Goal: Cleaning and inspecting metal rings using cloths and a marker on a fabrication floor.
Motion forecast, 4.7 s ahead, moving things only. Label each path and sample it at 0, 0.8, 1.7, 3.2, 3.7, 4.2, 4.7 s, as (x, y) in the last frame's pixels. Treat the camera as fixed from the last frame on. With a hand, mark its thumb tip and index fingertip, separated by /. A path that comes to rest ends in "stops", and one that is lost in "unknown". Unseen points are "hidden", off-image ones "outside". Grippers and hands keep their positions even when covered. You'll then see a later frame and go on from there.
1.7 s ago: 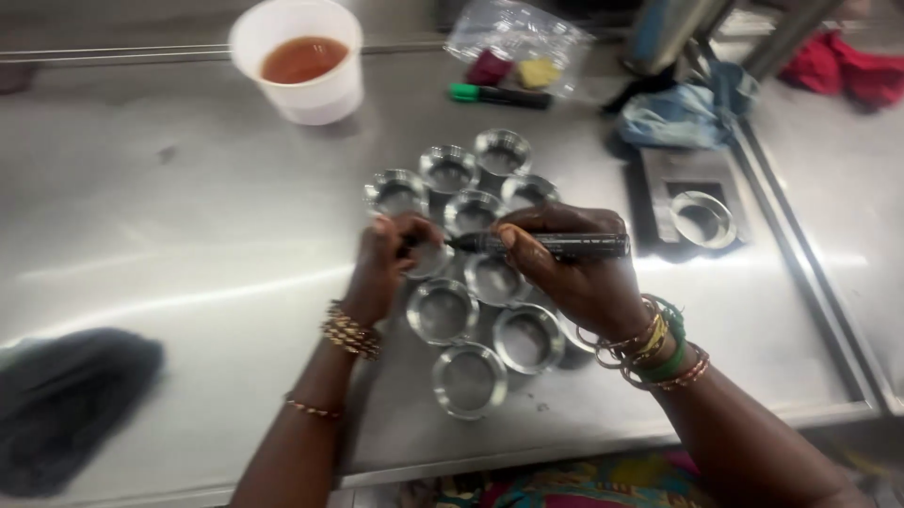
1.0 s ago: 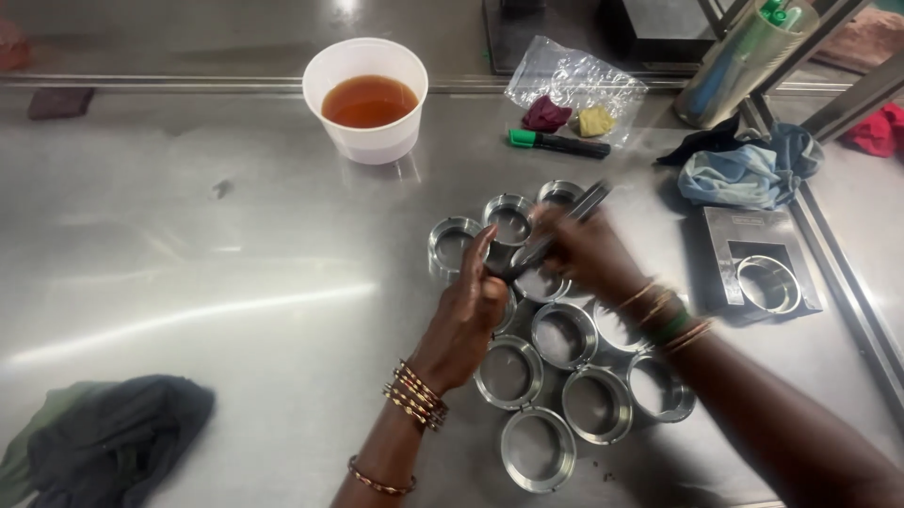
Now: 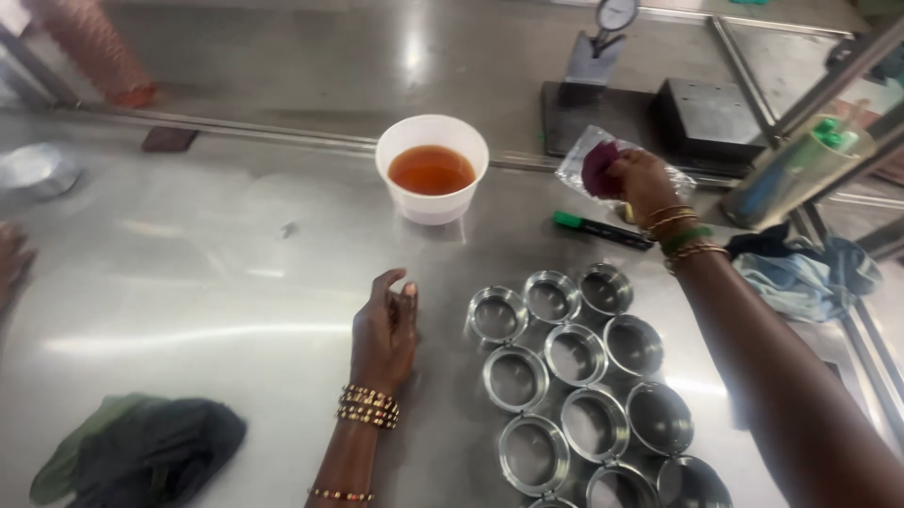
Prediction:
small maroon cloth: (602, 169) (402, 160) (568, 312) (584, 352) (514, 412) (663, 338) (671, 325)
shiny metal ring: (497, 313) (497, 313) (488, 310) (173, 336) (173, 336) hidden hidden
shiny metal ring: (516, 377) (516, 377) (516, 377) (507, 371) (483, 397) (374, 337) (249, 268)
left hand: (411, 286)/(402, 271) (399, 274)/(386, 262) (490, 352)/(478, 278) (526, 404)/(489, 335) (483, 380)/(444, 350) (345, 306)/(313, 253) (530, 333)/(534, 269)
right hand: (607, 168)/(600, 161) (422, 156)/(415, 146) (547, 287)/(530, 273) (562, 311)/(543, 303) (492, 340)/(462, 341) (643, 288)/(617, 277) (633, 290)/(613, 275)

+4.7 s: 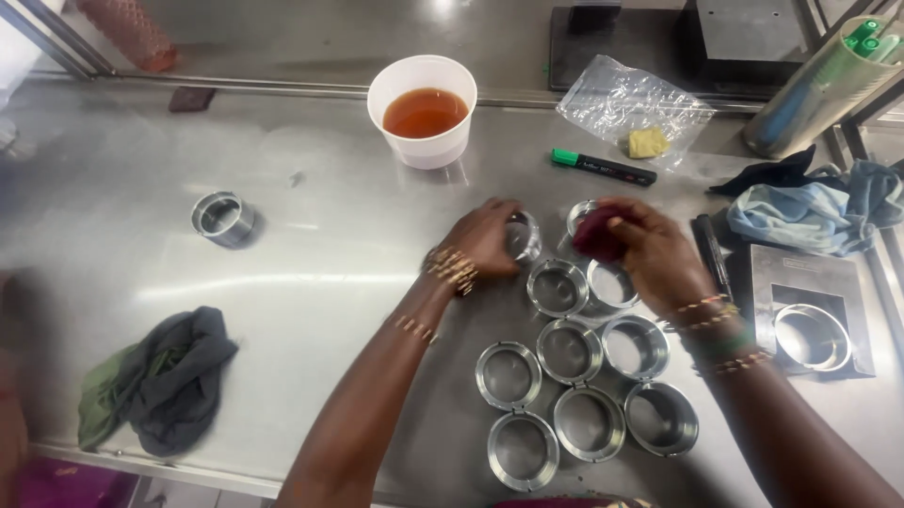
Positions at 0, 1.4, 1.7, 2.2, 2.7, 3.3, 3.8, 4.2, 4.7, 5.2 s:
small maroon cloth: (599, 234) (624, 218) (551, 262) (498, 281) (558, 228) (476, 274) (551, 268) (611, 263) (471, 255) hidden
shiny metal ring: (520, 237) (224, 259) stops
shiny metal ring: (586, 220) (586, 220) (586, 220) (586, 220) (586, 220) (440, 287) (450, 284) (338, 231) (299, 219) (299, 219)
shiny metal ring: (557, 286) (568, 280) (523, 255) (490, 270) (269, 205) stops
shiny metal ring: (613, 281) (613, 281) (613, 281) (613, 281) (613, 281) (613, 281) (613, 281) (613, 281) (450, 288) (442, 308)
left hand: (517, 269)/(521, 206) (545, 317)/(576, 251) (511, 298)/(523, 236) (523, 285)/(491, 242) (402, 253)/(370, 197) (459, 318)/(453, 259) (475, 286)/(455, 257) (370, 256)/(335, 203) (461, 330)/(437, 252) (446, 309)/(418, 295)
right hand: (613, 219)/(595, 205) (647, 196)/(626, 183) (559, 240)/(536, 228) (525, 244)/(500, 241) (564, 203)/(552, 197) (476, 251)/(455, 249) (483, 263)/(463, 252) (608, 236)/(589, 224) (477, 240)/(465, 227) (456, 273)/(435, 277)

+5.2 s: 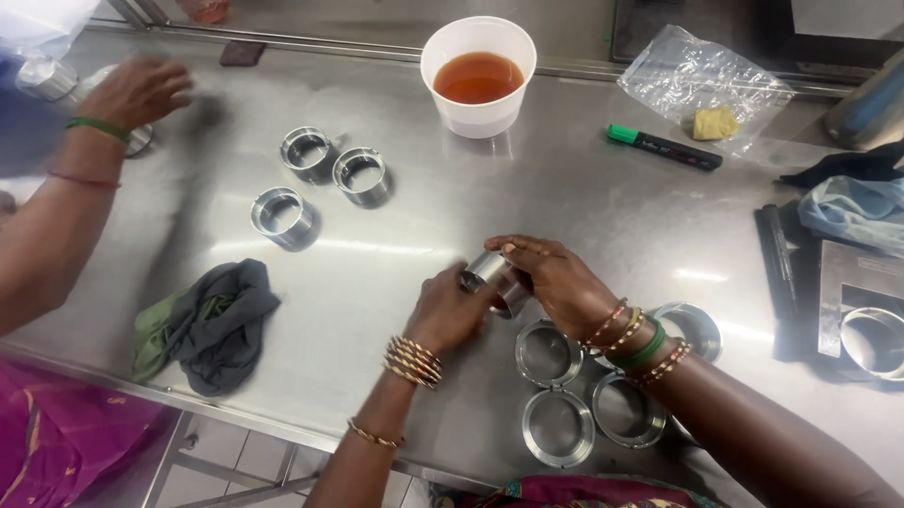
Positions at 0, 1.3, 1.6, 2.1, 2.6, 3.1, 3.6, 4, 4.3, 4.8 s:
small maroon cloth: hidden (515, 287) (525, 301) (513, 314) (501, 328) (631, 266) (579, 311) (575, 249) (532, 294) (534, 292)
shiny metal ring: (494, 279) (276, 266) stops
shiny metal ring: (548, 353) (471, 299) (491, 300) (499, 304) (507, 315) (437, 212) (326, 164) (314, 161) stops
shiny metal ring: (609, 332) (609, 332) (609, 332) (609, 332) (609, 332) (609, 332) (559, 308) (524, 291) (530, 287) (495, 290)
left hand: (494, 281)/(466, 265) (491, 335)/(467, 271) (518, 327)/(487, 283) (506, 340)/(501, 281) (536, 336)/(502, 276) (453, 243)/(433, 185) (375, 189)/(336, 133) (527, 337)/(515, 255) (533, 320)/(529, 261) (523, 313)/(494, 258)
right hand: (510, 245)/(486, 248) (518, 270)/(500, 259) (519, 269)/(493, 268) (518, 277)/(497, 267) (522, 276)/(501, 267) (638, 254)/(620, 237) (581, 299)/(564, 277) (587, 236)/(569, 224) (546, 256)/(520, 253) (547, 278)/(527, 255)

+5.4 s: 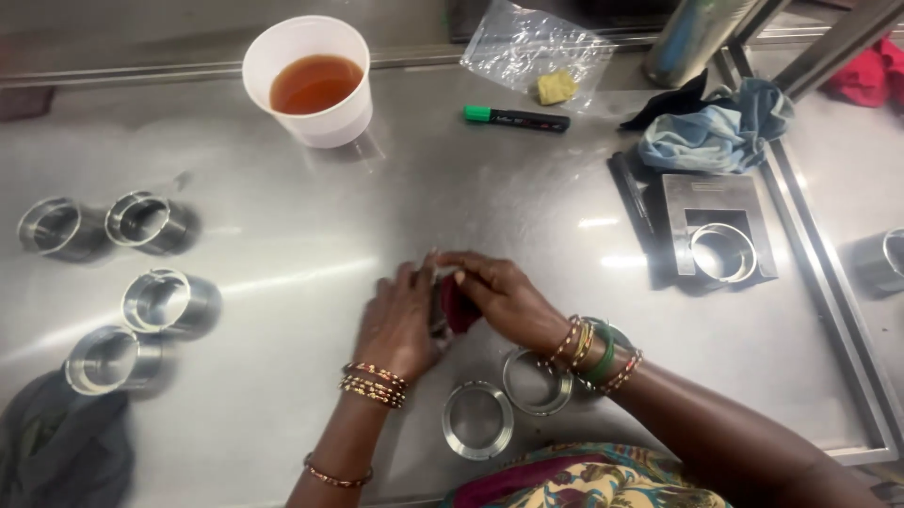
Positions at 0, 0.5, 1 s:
small maroon cloth: (458, 302) (449, 290) (441, 279)
shiny metal ring: (439, 308) (418, 303) (343, 285)
left hand: (449, 346)/(423, 257) (438, 312)/(408, 292) (389, 293)/(353, 248)
right hand: (464, 278)/(444, 264) (436, 272)/(412, 271) (449, 265)/(433, 239)

